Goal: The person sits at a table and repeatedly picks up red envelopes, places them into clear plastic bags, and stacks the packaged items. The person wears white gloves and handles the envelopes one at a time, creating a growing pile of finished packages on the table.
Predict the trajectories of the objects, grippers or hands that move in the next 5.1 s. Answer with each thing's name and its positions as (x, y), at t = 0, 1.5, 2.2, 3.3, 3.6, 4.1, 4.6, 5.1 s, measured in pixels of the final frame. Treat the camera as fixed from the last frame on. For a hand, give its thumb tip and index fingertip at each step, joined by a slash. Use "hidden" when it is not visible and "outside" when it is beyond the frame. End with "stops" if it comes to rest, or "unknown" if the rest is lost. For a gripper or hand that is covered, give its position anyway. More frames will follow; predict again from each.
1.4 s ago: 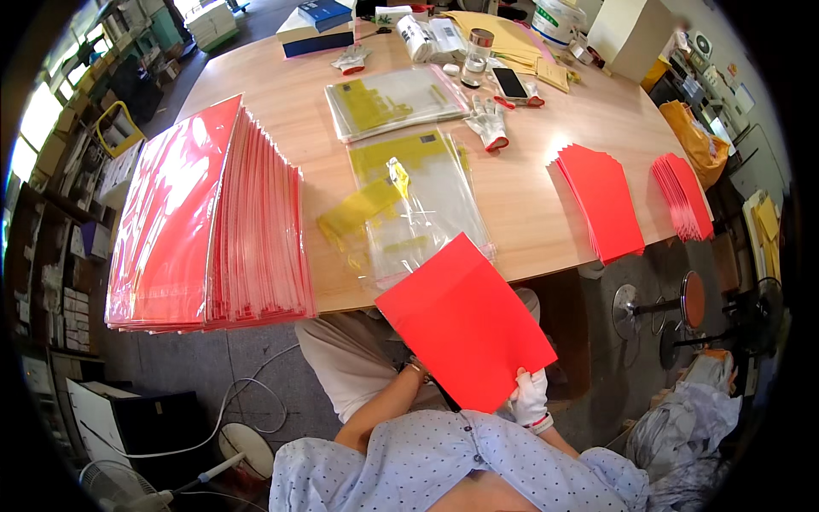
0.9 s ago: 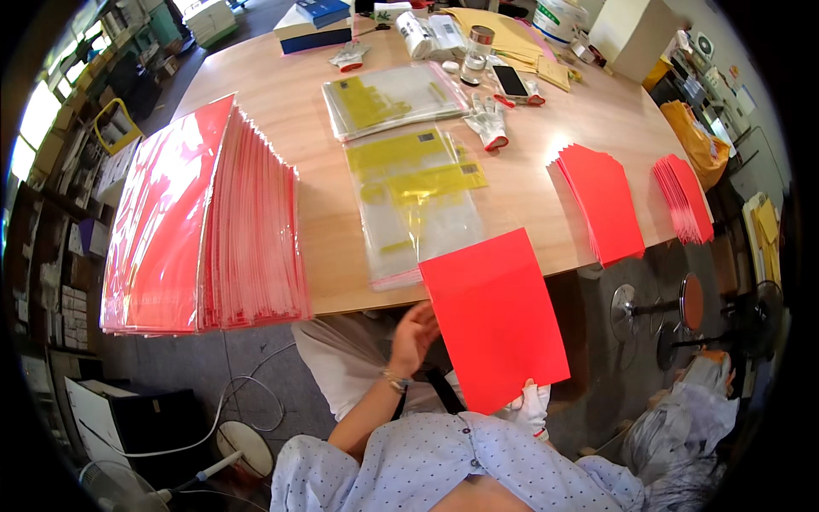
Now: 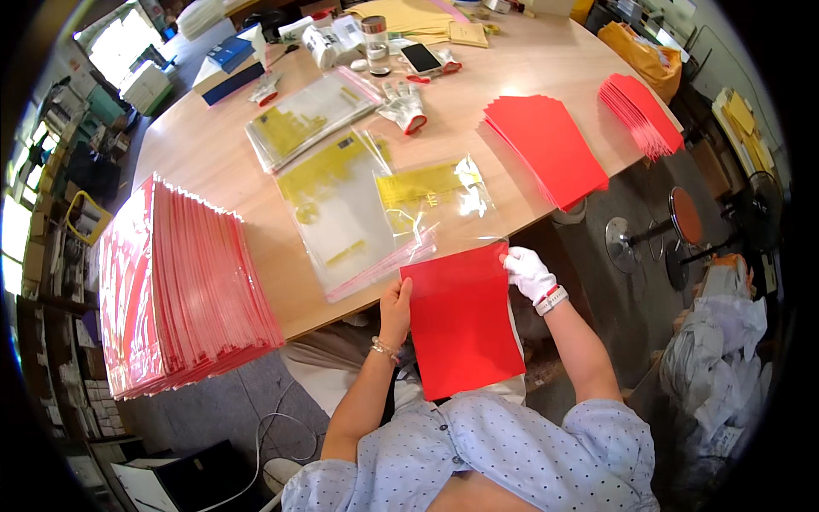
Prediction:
red envelope: (462, 320) (458, 301) (432, 281) (401, 222) (403, 225) (400, 231) (399, 232) (400, 240)
clear plastic bag with yellow print: (442, 218) (419, 212) (406, 218) (402, 225) (403, 227) (401, 234) (399, 232) (400, 240)
left hand: (406, 280)/(416, 285) (398, 297)/(402, 296) (451, 314)/(448, 307) (428, 311)/(439, 308) (396, 319)/(402, 305) (373, 319)/(394, 316) (380, 323)/(374, 321) (361, 299)/(362, 298)
right hand: (501, 255)/(503, 264) (515, 319)/(499, 311) (472, 337)/(466, 331) (421, 298)/(418, 289) (426, 304)/(426, 298) (576, 224)/(572, 228) (481, 281)/(480, 277) (471, 275)/(470, 267)

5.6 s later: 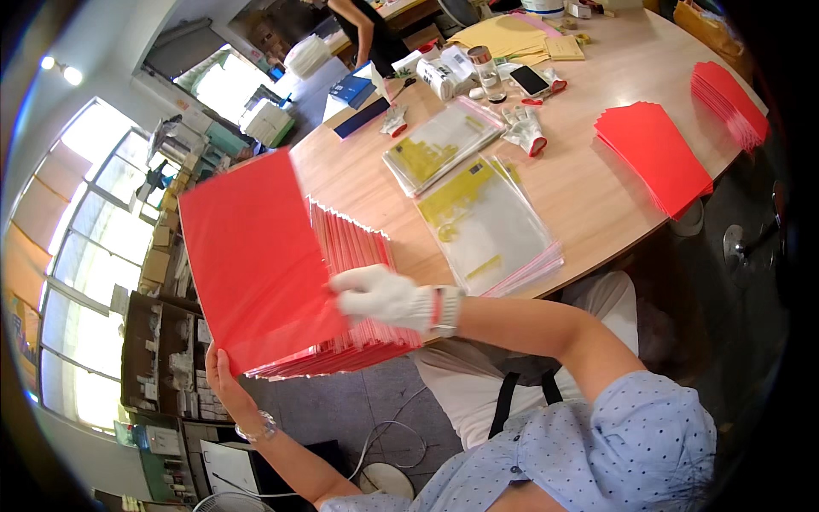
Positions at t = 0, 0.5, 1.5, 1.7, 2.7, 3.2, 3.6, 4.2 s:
red envelope: (260, 262) (280, 287) stops
clear plastic bag with yellow print: (260, 262) (280, 287) stops
red envelope: (658, 156) (658, 156) (656, 188) (668, 182) (566, 278) (559, 277) (556, 286) (521, 248)
clear plastic bag with yellow print: (486, 227) (486, 227) (490, 225) (489, 223) (474, 216) (472, 216) (484, 219) (520, 250)
left hand: (223, 349)/(223, 335) (261, 395)/(252, 387) (494, 276)/(487, 275) (492, 264)/(484, 262) (501, 277)/(477, 258) (494, 261)/(479, 256) (551, 291)/(547, 277) (520, 331)/(524, 321)
right hand: (343, 299)/(336, 304) (518, 259)/(509, 254) (703, 221)/(696, 222) (703, 215)/(700, 211) (627, 312)/(622, 306) (619, 310)/(616, 302) (622, 317)/(614, 310) (564, 321)/(558, 323)

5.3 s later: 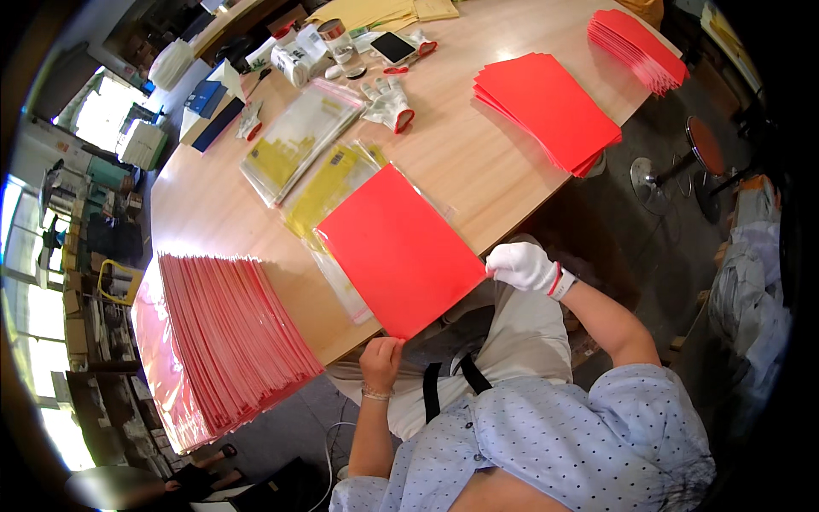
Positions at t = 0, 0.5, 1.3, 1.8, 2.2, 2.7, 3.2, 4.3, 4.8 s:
red envelope: (401, 248) (395, 263) (161, 351) (162, 361) stops
clear plastic bag with yellow print: (401, 248) (395, 263) (161, 351) (162, 361) stops
red envelope: (552, 110) (552, 110) (552, 110) (555, 106) (562, 129) (557, 150) (480, 282) (402, 237) (404, 236)
clear plastic bag with yellow print: hidden hidden (374, 222) (374, 222) (367, 214) (363, 223) (358, 223) (414, 234) (404, 239)
left hand: (406, 342)/(396, 341) (378, 332)/(380, 327) (167, 423)/(167, 406) (362, 364)/(355, 356) (433, 237)/(427, 237) (385, 273)/(377, 275) (366, 275)/(357, 274) (472, 302)/(472, 294) (415, 331)/(430, 323)
right hand: (495, 275)/(494, 272) (480, 277)/(474, 265) (242, 388)/(229, 386) (573, 168)/(573, 147) (572, 202)/(575, 191) (602, 185)/(597, 183) (558, 286)/(547, 278) (482, 279)/(472, 283) (427, 338)/(427, 335)

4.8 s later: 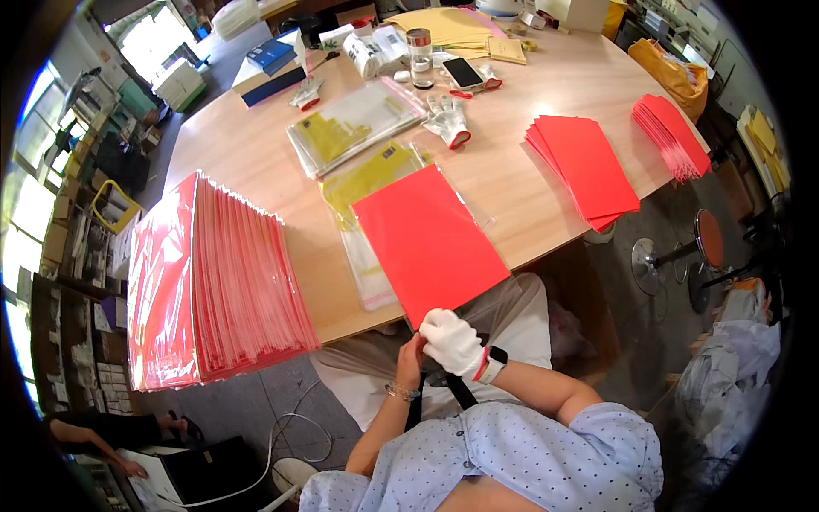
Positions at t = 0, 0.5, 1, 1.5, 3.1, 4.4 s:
red envelope: (429, 243) (430, 248) (435, 249) (409, 260) (150, 289) (150, 289)
clear plastic bag with yellow print: (429, 246) (429, 250) (429, 251) (407, 260) (150, 289) (150, 289)
red envelope: (586, 166) (586, 166) (586, 166) (586, 166) (590, 195) (493, 333)
left hand: (413, 336)/(428, 332) (405, 338)/(409, 335) (403, 329)/(395, 335) (379, 331)/(377, 323) (465, 240)/(461, 235) (386, 277)/(386, 266)
right hand: (430, 341)/(432, 338) (589, 321)/(589, 317) (501, 285)/(506, 284) (477, 300)/(469, 288) (590, 256)/(595, 251) (570, 336)/(559, 322)

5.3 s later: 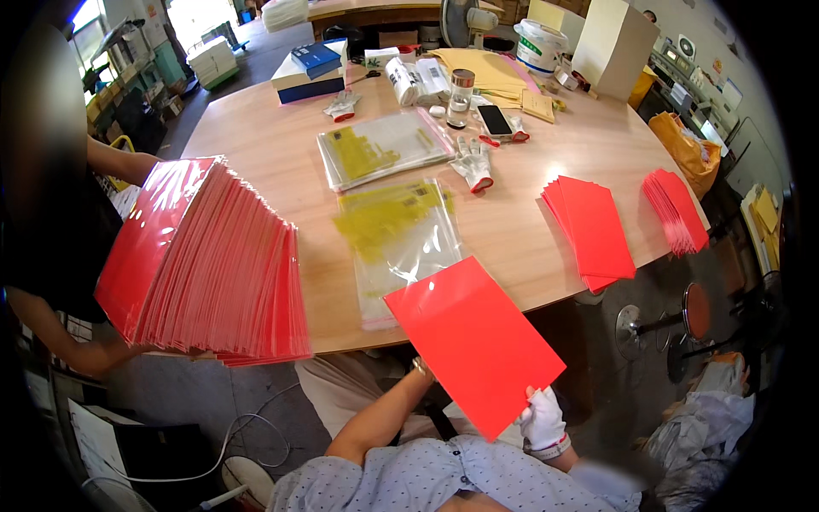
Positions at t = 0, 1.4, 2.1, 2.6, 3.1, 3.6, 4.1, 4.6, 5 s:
red envelope: (475, 343) (437, 285) (435, 292) (235, 278) (248, 290) (264, 286) (263, 293) stops
clear plastic bag with yellow print: (403, 250) (436, 288) (435, 292) (235, 278) (248, 290) (264, 286) (263, 293) stops
red envelope: (594, 228) (594, 228) (594, 228) (594, 228) (594, 228) (594, 228) (603, 231) (601, 263) (598, 267)
left hand: (461, 343)/(462, 331) (391, 366)/(385, 355) (386, 350)/(386, 349) (199, 336)/(191, 325) (227, 296)/(207, 290) (227, 296)/(216, 294) (341, 303)/(343, 294) (426, 288)/(428, 284) (407, 288)/(404, 289)
right hand: (532, 386)/(526, 380) (538, 369)/(542, 355) (493, 337)/(496, 327) (279, 324)/(280, 320) (289, 346)/(290, 316) (301, 356)/(300, 336) (577, 277)/(585, 261) (590, 320)/(597, 316) (611, 313)/(609, 304)

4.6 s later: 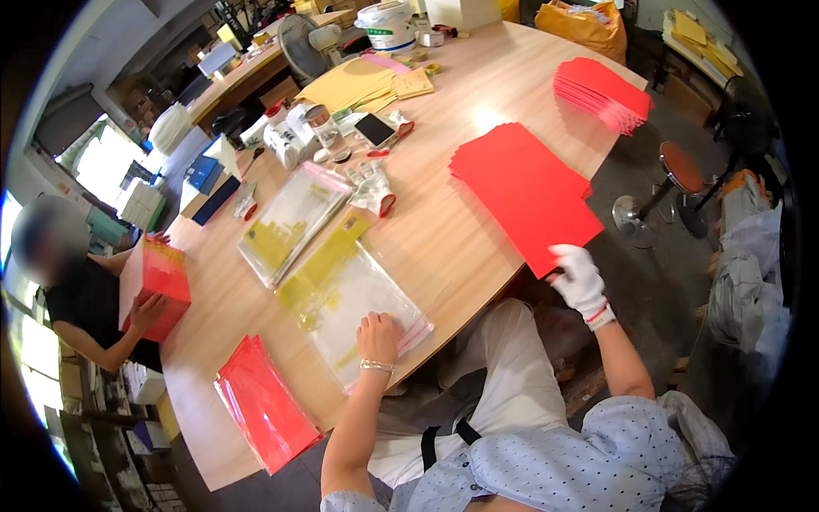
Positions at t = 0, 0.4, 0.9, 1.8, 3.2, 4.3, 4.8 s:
red envelope: (537, 209) (541, 211) (464, 352) (456, 364) (398, 315) (266, 382) (264, 401)
clear plastic bag with yellow print: (352, 301) (353, 306) (347, 303) (360, 293) (398, 318) (266, 382) (264, 401)
left hand: (388, 328)/(387, 324) (372, 337)/(371, 338) (373, 337)/(362, 336) (470, 364)/(468, 358) (396, 403)/(391, 401) (261, 449)/(251, 437) (290, 429)/(273, 415)
right hand: (561, 268)/(566, 261) (582, 246)/(576, 237) (544, 352)/(533, 346) (526, 389)/(517, 382) (545, 332)/(540, 321) (339, 400)/(331, 397) (317, 407)/(316, 406)

